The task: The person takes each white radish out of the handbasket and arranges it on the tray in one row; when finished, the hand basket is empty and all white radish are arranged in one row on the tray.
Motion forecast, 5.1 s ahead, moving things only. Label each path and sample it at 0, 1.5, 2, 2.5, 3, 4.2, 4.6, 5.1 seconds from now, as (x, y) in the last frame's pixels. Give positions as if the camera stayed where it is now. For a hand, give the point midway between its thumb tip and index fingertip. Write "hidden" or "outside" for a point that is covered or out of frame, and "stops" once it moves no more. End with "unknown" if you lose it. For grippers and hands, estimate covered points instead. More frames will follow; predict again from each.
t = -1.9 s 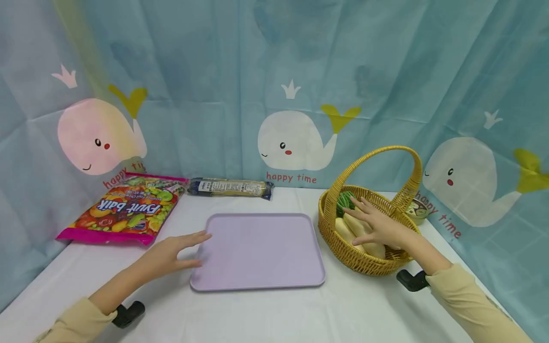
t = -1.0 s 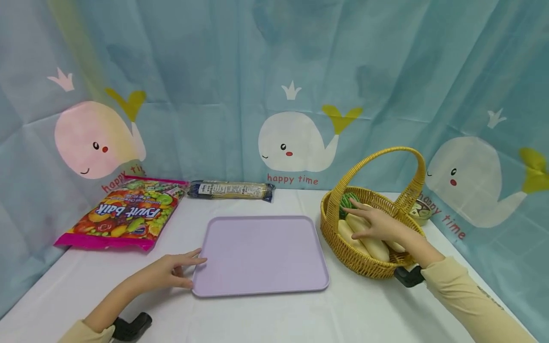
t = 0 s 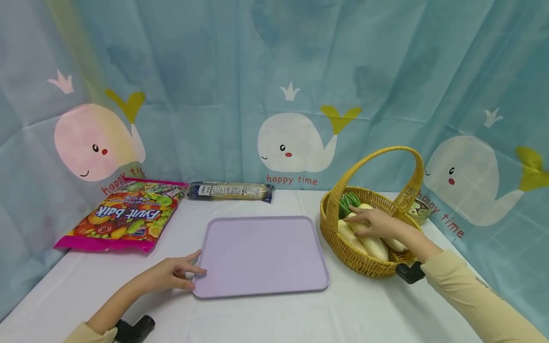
white radish with green top: (369, 239) (372, 239) (369, 239) (370, 240) (369, 240) (375, 244) (378, 248) (386, 260)
right hand: (346, 229) (351, 231) (350, 226) (352, 227) (352, 227) (359, 226) (361, 230) (368, 242)

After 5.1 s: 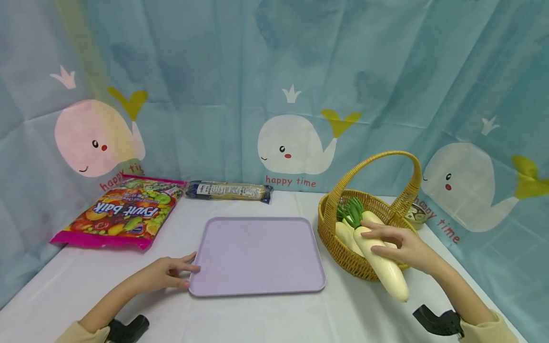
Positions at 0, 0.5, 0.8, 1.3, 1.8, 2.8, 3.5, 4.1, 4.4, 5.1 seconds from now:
white radish with green top: (382, 262) (380, 273) (371, 277) (337, 262) (308, 252) (254, 242) (223, 249) (210, 252) (209, 258) (209, 264)
right hand: (365, 244) (362, 255) (349, 259) (318, 240) (297, 231) (242, 226) (213, 232) (201, 235) (198, 242) (197, 247)

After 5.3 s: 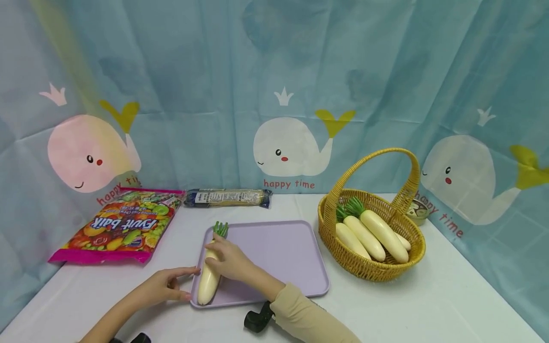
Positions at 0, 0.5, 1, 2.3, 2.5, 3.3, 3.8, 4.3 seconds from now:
right hand: (198, 256) (199, 255) (199, 257) (200, 256) (202, 253) (256, 237) (316, 235) (344, 222)

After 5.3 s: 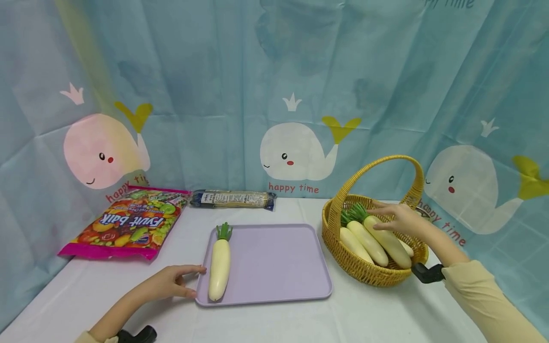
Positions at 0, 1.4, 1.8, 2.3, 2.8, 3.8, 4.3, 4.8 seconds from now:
right hand: (367, 221) (366, 232) (365, 232) (366, 232) (365, 232) (374, 222) stops

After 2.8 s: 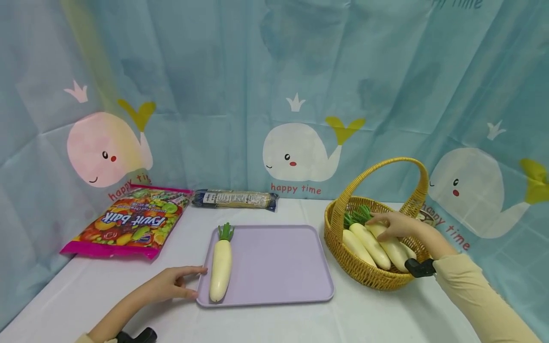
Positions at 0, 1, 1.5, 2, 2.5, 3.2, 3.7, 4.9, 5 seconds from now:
white radish with green top: (389, 245) (392, 241) (392, 243) (389, 247) (389, 247) (389, 257) (390, 262) (396, 284) (397, 288)
right hand: (368, 234) (377, 224) (379, 225) (379, 227) (378, 229) (376, 237) (377, 243) (381, 264) (381, 266)

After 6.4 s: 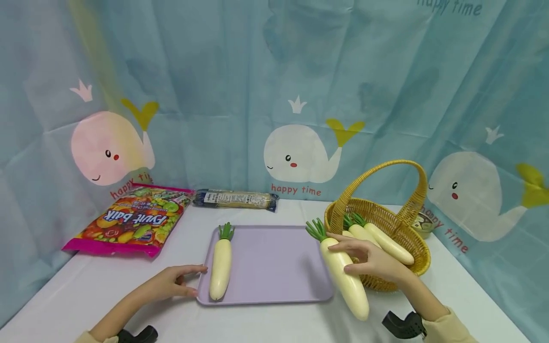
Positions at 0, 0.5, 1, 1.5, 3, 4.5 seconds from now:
white radish with green top: (345, 277) (324, 266) (306, 259) (286, 260) (263, 265) (260, 265)
right hand: (331, 260) (312, 249) (295, 244) (273, 247) (250, 253) (288, 236)

